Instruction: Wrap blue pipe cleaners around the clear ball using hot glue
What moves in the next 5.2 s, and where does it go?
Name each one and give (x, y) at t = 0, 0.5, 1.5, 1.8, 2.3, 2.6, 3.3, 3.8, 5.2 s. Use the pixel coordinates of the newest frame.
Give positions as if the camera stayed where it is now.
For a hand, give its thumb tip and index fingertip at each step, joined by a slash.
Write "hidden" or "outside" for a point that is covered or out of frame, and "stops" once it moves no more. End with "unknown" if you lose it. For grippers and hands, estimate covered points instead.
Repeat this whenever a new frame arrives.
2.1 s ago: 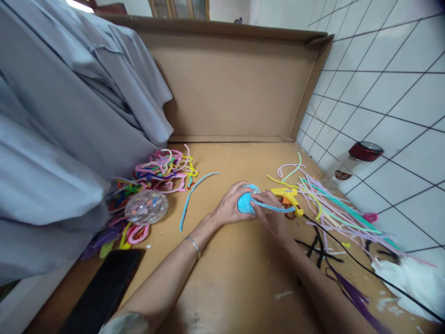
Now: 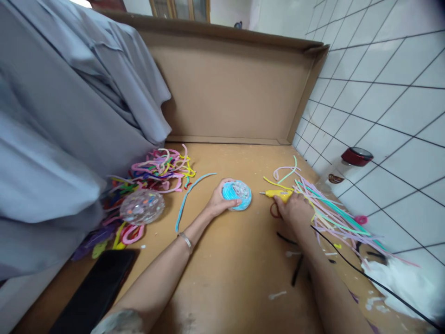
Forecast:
clear ball with blue wrapping: (238, 195) (237, 196) (243, 202) stops
yellow hot glue gun: (282, 196) (283, 190) (271, 189) stops
blue pipe cleaner: (242, 207) (242, 208) (247, 217) stops
left hand: (241, 202)/(234, 183) (241, 205)/(236, 184) (245, 215)/(244, 189) stops
right hand: (276, 196)/(291, 197) (282, 196)/(291, 197) (270, 196)/(276, 194) (271, 197)/(276, 197) (271, 196)/(277, 197) (271, 197)/(276, 198) (271, 197)/(277, 200) stops

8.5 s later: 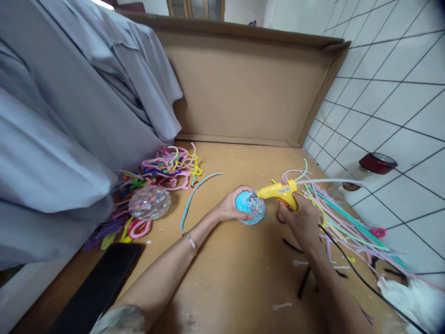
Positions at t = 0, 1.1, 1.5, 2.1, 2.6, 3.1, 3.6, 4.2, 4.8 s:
yellow hot glue gun: (281, 191) (280, 191) (281, 191) (281, 191) (281, 191) (293, 193) (288, 198) (293, 203) (293, 203)
right hand: (282, 201)/(291, 210) (282, 203)/(290, 210) (282, 202)/(291, 210) (282, 201)/(291, 210) (283, 202)/(291, 209) (292, 199)/(300, 202) (284, 201)/(294, 197) (251, 205)/(249, 198) (251, 209)/(248, 203)

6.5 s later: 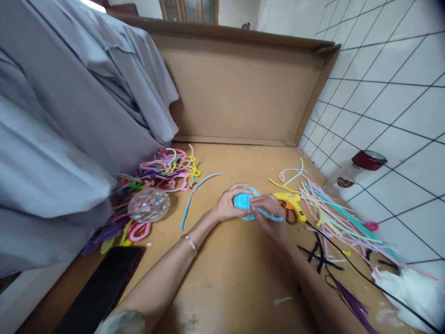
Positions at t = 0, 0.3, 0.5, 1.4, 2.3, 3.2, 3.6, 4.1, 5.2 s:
blue pipe cleaner: (267, 215) (266, 215) (266, 215) (261, 210) (268, 210) (241, 180) (256, 194) (256, 193) (242, 187)
left hand: (250, 213)/(252, 195) (250, 213)/(252, 196) (250, 213)/(252, 196) (252, 220)/(253, 191) (248, 221)/(255, 193) (244, 209)/(242, 185) (248, 217)/(249, 191) (249, 219)/(252, 193) (245, 212)/(245, 188)
right hand: (253, 207)/(250, 208) (254, 207)/(249, 208) (254, 206)/(249, 208) (254, 205)/(252, 201) (257, 204)/(253, 206) (282, 194)/(278, 192) (253, 198)/(251, 193) (250, 192)/(250, 196) (290, 197)/(298, 200)

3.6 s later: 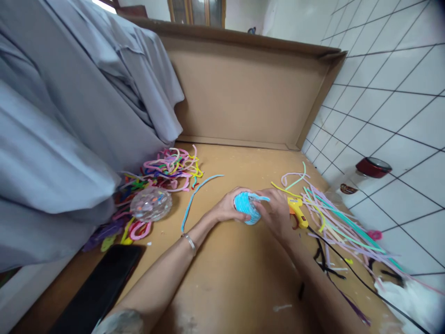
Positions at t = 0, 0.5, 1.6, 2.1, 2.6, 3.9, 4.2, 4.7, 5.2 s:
yellow hot glue gun: (296, 206) (296, 206) (293, 197) (281, 193) stops
blue pipe cleaner: (259, 198) (258, 196) (244, 190) (247, 194) (250, 198) (251, 205) stops
right hand: (255, 201)/(253, 196) (252, 194)/(252, 198) (291, 202)/(300, 204) (281, 201)/(287, 201) (280, 202)/(285, 199) (282, 203)/(285, 202) stops

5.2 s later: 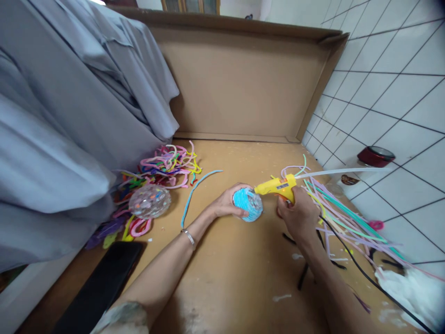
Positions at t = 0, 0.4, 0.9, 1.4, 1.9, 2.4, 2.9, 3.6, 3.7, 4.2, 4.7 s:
yellow hot glue gun: (279, 186) (289, 182) (288, 196) stops
blue pipe cleaner: (250, 199) (249, 197) (249, 196) (260, 202) (269, 205) (263, 208) (263, 209) (262, 209) (264, 208) (262, 208) (260, 208)
right hand: (283, 197)/(285, 195) (285, 192)/(292, 195) (282, 199)/(295, 201) (251, 197)/(247, 198) (258, 200)/(253, 200) (254, 202)/(249, 202) stops

